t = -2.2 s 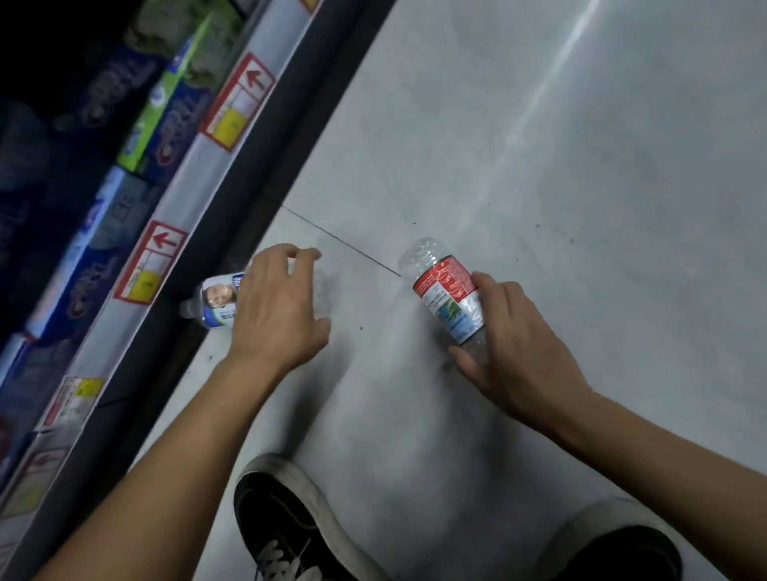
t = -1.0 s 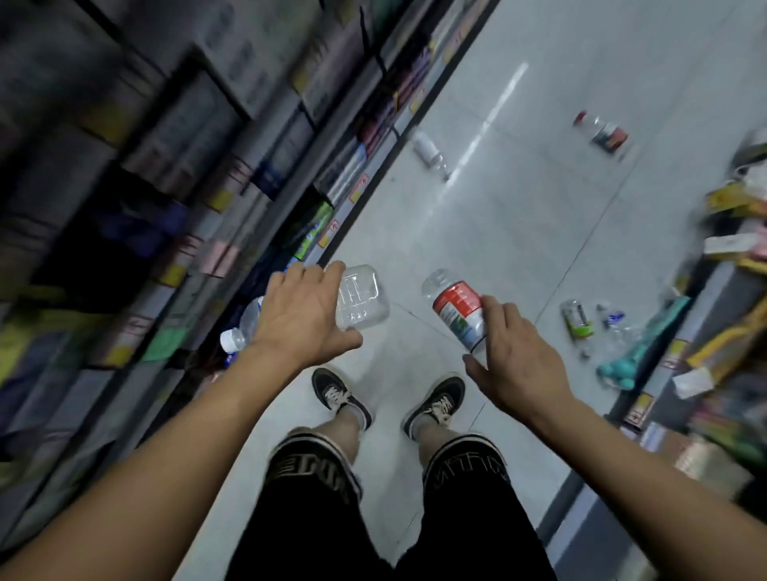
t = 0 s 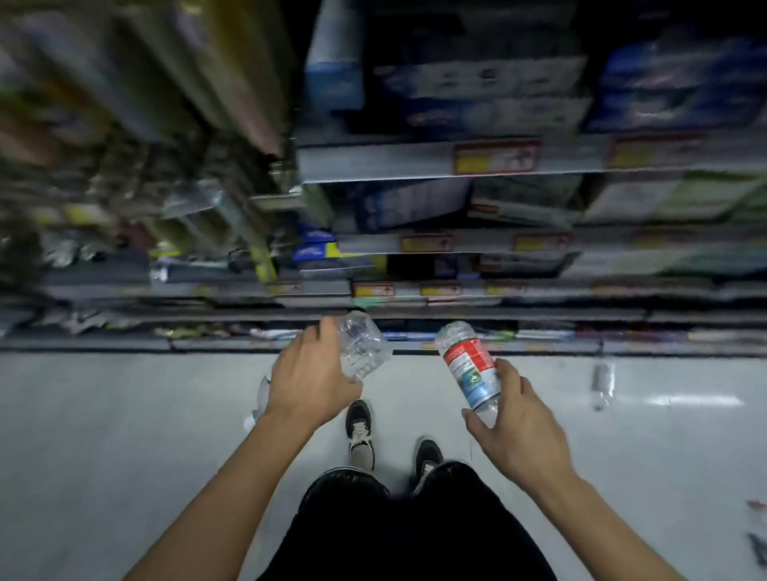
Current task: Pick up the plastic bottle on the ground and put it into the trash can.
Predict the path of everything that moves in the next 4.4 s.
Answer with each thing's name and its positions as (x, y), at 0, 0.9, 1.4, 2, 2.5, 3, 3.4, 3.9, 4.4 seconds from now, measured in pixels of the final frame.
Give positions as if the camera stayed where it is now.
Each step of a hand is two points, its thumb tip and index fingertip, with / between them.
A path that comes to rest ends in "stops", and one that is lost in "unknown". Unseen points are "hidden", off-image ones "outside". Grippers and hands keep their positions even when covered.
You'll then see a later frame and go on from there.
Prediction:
large clear bottle with white cap: (324, 369) outside outside outside outside outside outside outside outside
clear bottle with red label: (472, 370) outside outside outside outside outside outside outside outside
left hand: (353, 381)/(332, 338) outside outside outside outside outside outside outside outside
right hand: (466, 409)/(500, 363) outside/(132, 552) outside outside outside outside outside outside outside

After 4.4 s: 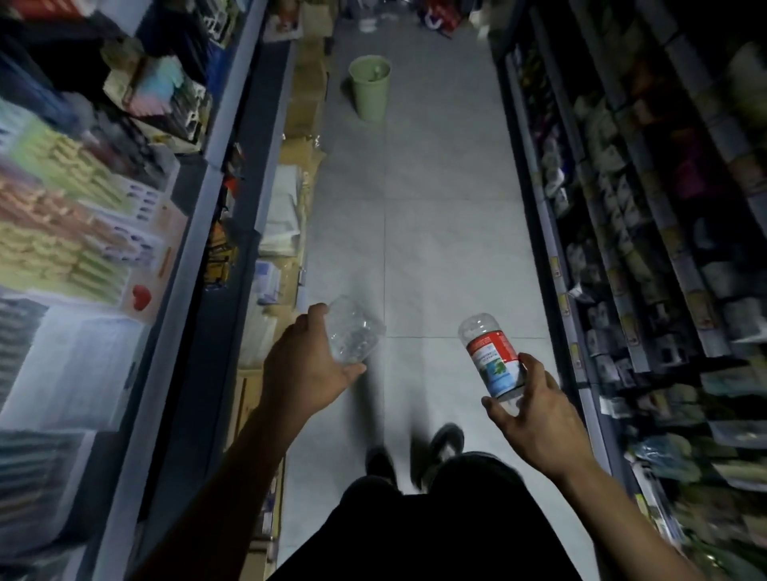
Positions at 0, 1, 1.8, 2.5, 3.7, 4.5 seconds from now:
large clear bottle with white cap: (327, 350) (355, 138) (390, 4) outside outside outside
clear bottle with red label: (494, 362) (461, 138) (483, 69) outside outside outside
left hand: (370, 367)/(329, 304) (391, 141)/(350, 113) (415, 8)/outside outside outside outside
right hand: (485, 399)/(522, 355) (459, 127)/(481, 101) (473, 41)/(499, 25) outside outside outside

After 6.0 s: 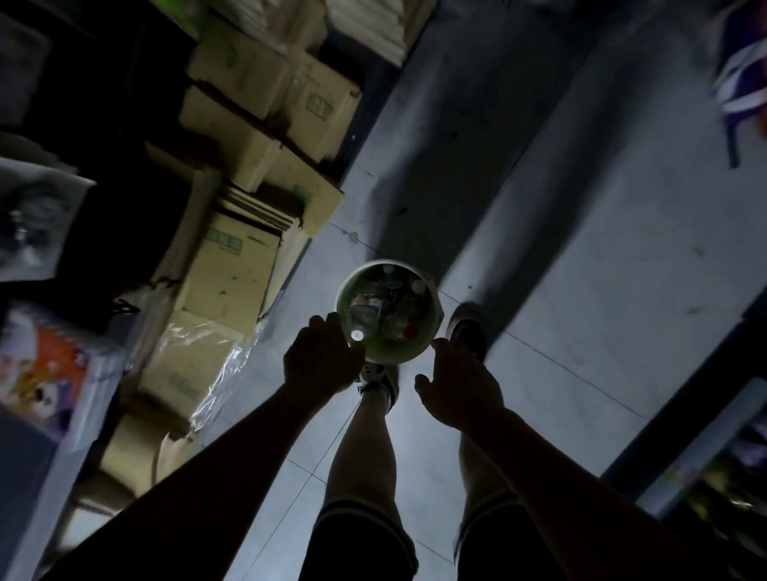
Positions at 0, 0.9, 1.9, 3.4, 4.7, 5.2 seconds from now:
left hand: (360, 334)/(338, 322) outside outside outside outside outside
right hand: (412, 373)/(434, 342) outside outside outside outside outside

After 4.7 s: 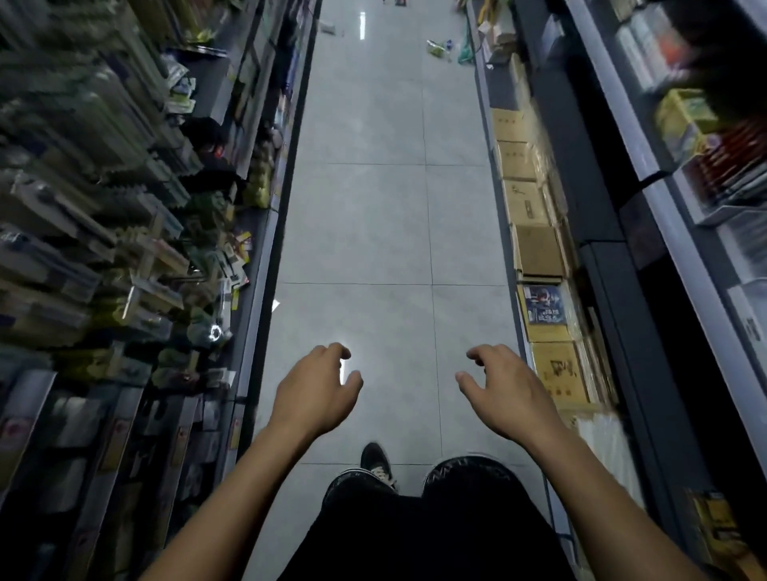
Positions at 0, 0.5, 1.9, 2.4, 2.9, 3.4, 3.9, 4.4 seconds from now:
left hand: (355, 364)/(348, 346) (414, 213)/(408, 206) outside outside outside outside outside outside
right hand: (460, 367)/(468, 348) (492, 240)/(498, 235) (430, 9)/(437, 17) outside outside outside outside outside

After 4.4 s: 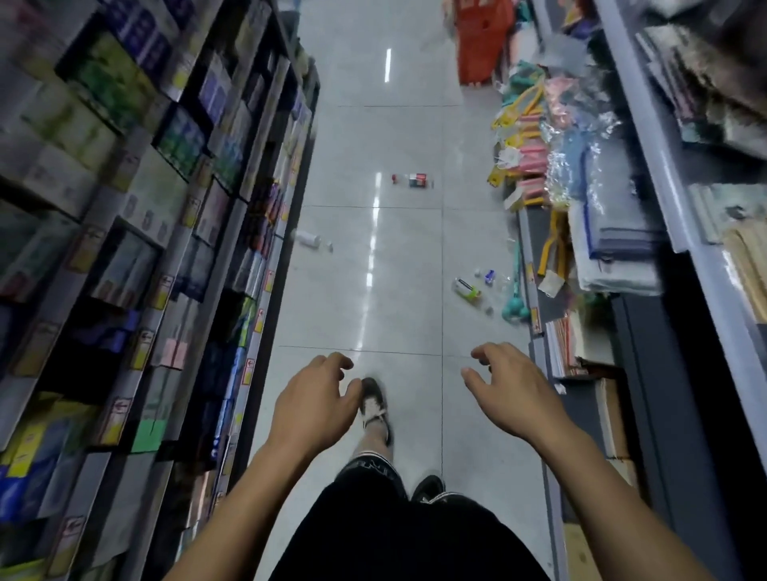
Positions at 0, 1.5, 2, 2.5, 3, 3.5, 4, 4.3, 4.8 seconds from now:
small clear bottle with blue label: (490, 278) (490, 278) (490, 278) (490, 278) (490, 278) (488, 280) (504, 263) (535, 252) (519, 240)
clear bottle with green label: (469, 292) (469, 292) (469, 292) (469, 292) (469, 292) (472, 293) (487, 291) (502, 286) (441, 274)
left hand: (356, 373)/(351, 359) (518, 113)/(518, 114) (519, 113)/(524, 117) (499, 211)/(505, 213) (483, 268)/(493, 267) (482, 273)/(494, 276) (499, 255)/(516, 261) (524, 235)/(547, 242) (498, 215)/(534, 229)
right hand: (468, 365)/(474, 349) (539, 172)/(544, 182) (514, 161)/(517, 174) (484, 235)/(486, 246) (469, 279)/(475, 294) (468, 281)/(472, 298) (484, 275)/(487, 296) (497, 262)/(503, 291) (441, 238)/(432, 276)

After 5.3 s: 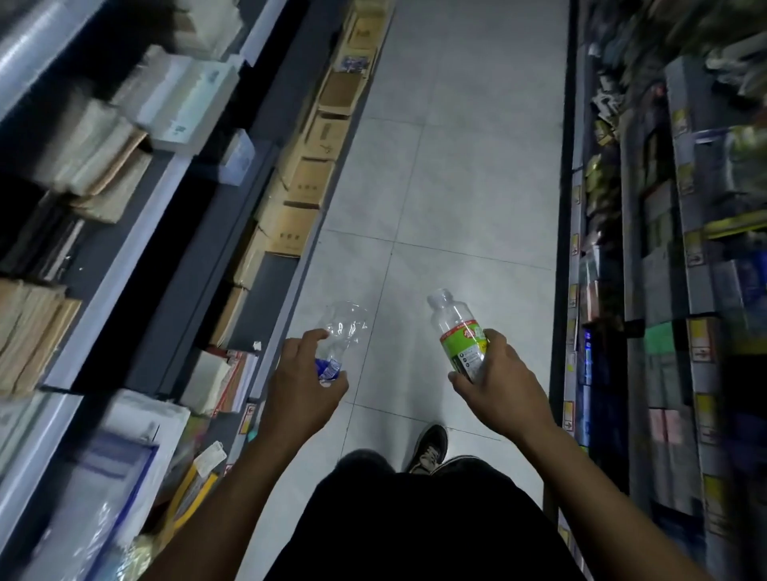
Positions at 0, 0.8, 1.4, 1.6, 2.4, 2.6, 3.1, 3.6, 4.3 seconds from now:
small clear bottle with blue label: (336, 345) (335, 164) (449, 27) (472, 3) outside outside outside outside outside
clear bottle with green label: (461, 340) (463, 143) (530, 71) (545, 41) outside outside outside outside outside
left hand: (346, 373)/(326, 332) (342, 189)/(330, 158) (445, 51)/(446, 24) (470, 26)/outside outside outside outside outside outside
right hand: (450, 371)/(484, 334) (459, 171)/(480, 147) (518, 90)/(545, 80) (535, 60)/(560, 48) outside outside outside outside outside

